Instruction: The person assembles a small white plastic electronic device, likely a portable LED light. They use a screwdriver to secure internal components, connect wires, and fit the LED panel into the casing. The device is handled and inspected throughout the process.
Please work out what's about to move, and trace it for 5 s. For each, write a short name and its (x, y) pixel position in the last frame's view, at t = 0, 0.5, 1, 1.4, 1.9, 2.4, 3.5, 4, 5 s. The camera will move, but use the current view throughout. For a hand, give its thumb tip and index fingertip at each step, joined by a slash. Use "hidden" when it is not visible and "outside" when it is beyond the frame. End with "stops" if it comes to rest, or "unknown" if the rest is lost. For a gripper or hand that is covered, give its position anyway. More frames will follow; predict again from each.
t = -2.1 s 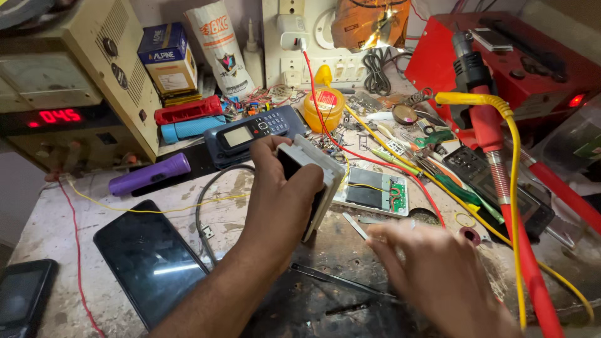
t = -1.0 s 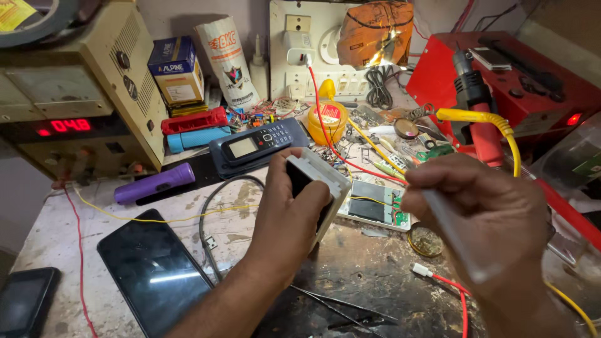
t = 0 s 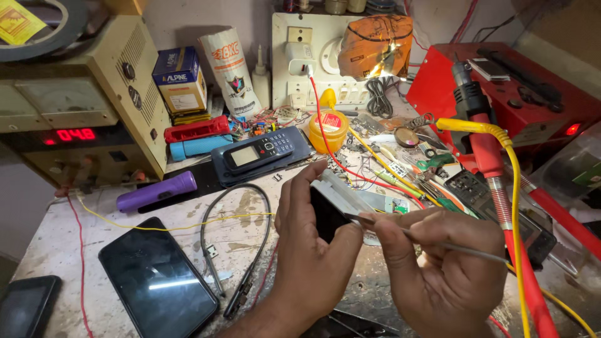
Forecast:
white plastic device casing: (338, 197) (323, 191) (314, 198) (318, 199) (320, 196) (325, 193) (325, 182) stops
black panel with green-striped back: (327, 214) (306, 199) (311, 224) (320, 227) (319, 224) (321, 217) (306, 200) (305, 194) (313, 197)
flat metal pry tool: (424, 239) (409, 222) (407, 220) (386, 228) (379, 213) (393, 199) (394, 224) (386, 233) (390, 229)
left hand: (352, 222)/(319, 167) (321, 195)/(306, 158) (291, 197)/(279, 162) (292, 196)/(283, 165) (293, 191)/(289, 161) (332, 195)/(310, 156) (340, 204)/(306, 168) (323, 204)/(308, 163) (328, 203)/(311, 163)
right hand: (383, 226)/(427, 220) (376, 220)/(399, 209) (372, 220)/(395, 207) (355, 223)/(376, 212) (354, 214)/(367, 207) (363, 201)/(376, 198) (358, 220)/(373, 215) (352, 230)/(365, 224) (356, 225)/(364, 217)

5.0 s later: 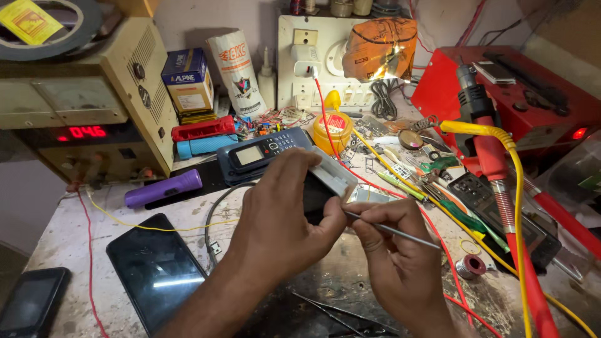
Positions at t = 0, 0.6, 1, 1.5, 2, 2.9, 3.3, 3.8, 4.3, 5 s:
white plastic device casing: (330, 177) (318, 167) (325, 166) (324, 165) (352, 196) (350, 230) (345, 247) (295, 233) stops
black panel with green-striped back: (316, 197) (305, 184) (312, 183) (316, 185) (296, 194) (262, 210) (275, 220) (290, 231) stops
flat metal pry tool: (393, 230) (389, 207) (386, 189) (379, 178) (413, 174) (409, 189) (405, 207) (365, 253) hidden hidden
left hand: (331, 202)/(314, 163) (324, 193)/(284, 140) (331, 191)/(286, 141) (334, 193)/(293, 147) (345, 207)/(340, 153) (345, 248)/(351, 178) (339, 259)/(356, 204) (329, 269)/(364, 210) (314, 263)/(343, 217) (318, 265)/(343, 222)
right hand: (358, 225)/(367, 218) (388, 229)/(396, 222) (355, 189)/(358, 179) (347, 186)/(355, 173) (371, 182)/(395, 168) (376, 211)/(373, 178) (370, 239)/(375, 218) (372, 260)/(377, 253) (358, 268)/(345, 255) (354, 255)/(351, 253)

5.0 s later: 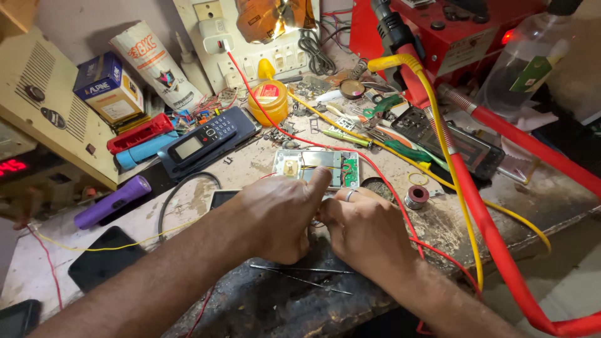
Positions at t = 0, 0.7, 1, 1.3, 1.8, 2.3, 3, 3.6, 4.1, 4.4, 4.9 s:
white plastic device casing: (263, 212) (268, 212) (270, 214) (273, 214) (274, 213) (274, 213) (274, 213) (288, 217) (278, 207) (280, 205) (286, 211)
black panel with green-striped back: (261, 212) (270, 212) (272, 214) (275, 214) (276, 213) (280, 213) (275, 212) (281, 197) (252, 189) (262, 193) (272, 197)
flat metal pry tool: hidden (322, 213) (327, 216) (331, 216) (331, 215) hidden hidden hidden hidden (376, 158) (376, 158)
left hand: (296, 234)/(311, 187) (324, 252)/(311, 189) (326, 251)/(315, 188) (330, 247)/(301, 178) (333, 247)/(303, 181) (328, 249)/(317, 190) (327, 253)/(310, 184) (316, 237)/(298, 181) (303, 174)/(298, 143) (291, 202)/(301, 149) (299, 236)/(306, 166)
right hand: (330, 215)/(327, 214) (330, 217)/(330, 207) (332, 221)/(343, 229) (339, 222)/(347, 228) (329, 218)/(337, 236) (337, 218)/(337, 212) (343, 194)/(339, 188) (339, 174)/(333, 146) (304, 217)/(302, 152) (310, 223)/(303, 158) (314, 241)/(307, 171)

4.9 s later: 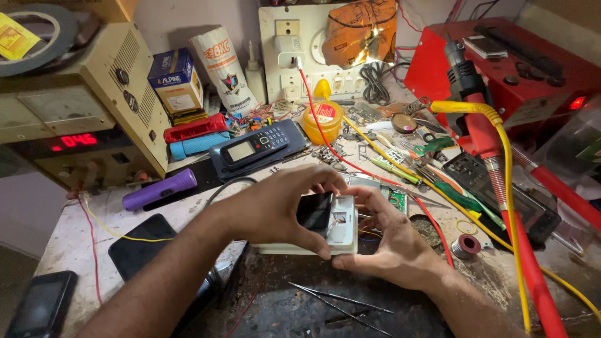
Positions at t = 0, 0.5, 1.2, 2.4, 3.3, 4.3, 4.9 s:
white plastic device casing: (315, 230) (326, 234) (323, 241) (299, 234) (313, 233) (299, 219) (321, 239)
black panel with green-striped back: (305, 213) (312, 223) (309, 234) (317, 262) (307, 256) (307, 283) (392, 213)
left hand: (326, 258)/(344, 189) (324, 265)/(341, 190) (319, 275)/(342, 199) (318, 296)/(351, 211) (303, 289)/(324, 195) (306, 263)/(302, 226) (318, 218)/(323, 199)
right hand: (336, 266)/(341, 194) (335, 271)/(338, 201) (338, 285)/(340, 208) (331, 289)/(336, 209) (326, 286)/(333, 210) (326, 267)/(341, 206) (387, 229)/(392, 209)

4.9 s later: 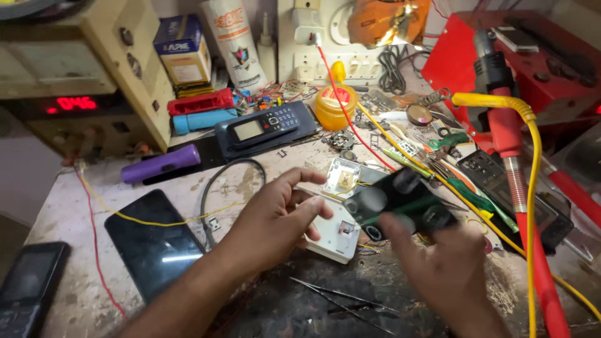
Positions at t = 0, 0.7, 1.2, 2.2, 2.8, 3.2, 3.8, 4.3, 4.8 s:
white plastic device casing: (324, 227) (320, 232) (311, 223) (304, 224) (313, 227) (304, 228) stops
black panel with green-striped back: (399, 207) (420, 226) (390, 198) (383, 199) stops
metal tweezers: (342, 299) (342, 299) (342, 299) (326, 294) (405, 267) stops
thin yellow-green screwdriver: (407, 163) (407, 163) (407, 163) (407, 163) (407, 163) (412, 166) (424, 154) (351, 156) (382, 123)
left hand: (321, 205)/(327, 186) (332, 277)/(317, 207) (329, 264)/(301, 196) (311, 276)/(291, 203) (324, 272)/(306, 200) (266, 160)/(273, 148) (299, 181)/(301, 163) (333, 195)/(331, 201) (313, 191)/(313, 171)
right hand: (389, 222)/(396, 203) (439, 232)/(484, 192) (434, 188)/(434, 170) (349, 312)/(341, 293) (461, 190)/(454, 177) (446, 187)/(447, 177) (442, 159)/(448, 151) (361, 160)/(390, 109) (366, 149)/(393, 97)

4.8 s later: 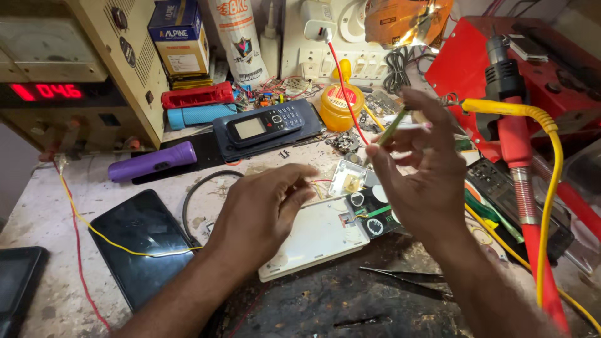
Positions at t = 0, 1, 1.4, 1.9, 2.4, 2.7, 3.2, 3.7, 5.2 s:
thin yellow-green screwdriver: (393, 128) (344, 175) stops
screwdriver with translucent green handle: hidden hidden hidden hidden hidden hidden outside (387, 136) (365, 161)
left hand: (314, 194)/(314, 173) (246, 200)/(248, 180) outside outside (92, 324)/(98, 329) outside/(70, 331) outside (364, 134)/(353, 104) (311, 155)/(312, 157)
right hand: (369, 152)/(400, 100) (342, 194)/(339, 171) (301, 274)/(302, 260) (298, 242)/(296, 227) (295, 242)/(292, 227) (292, 247)/(289, 231) (284, 311)/(278, 274) (376, 157)/(409, 81) (407, 148)/(417, 123)

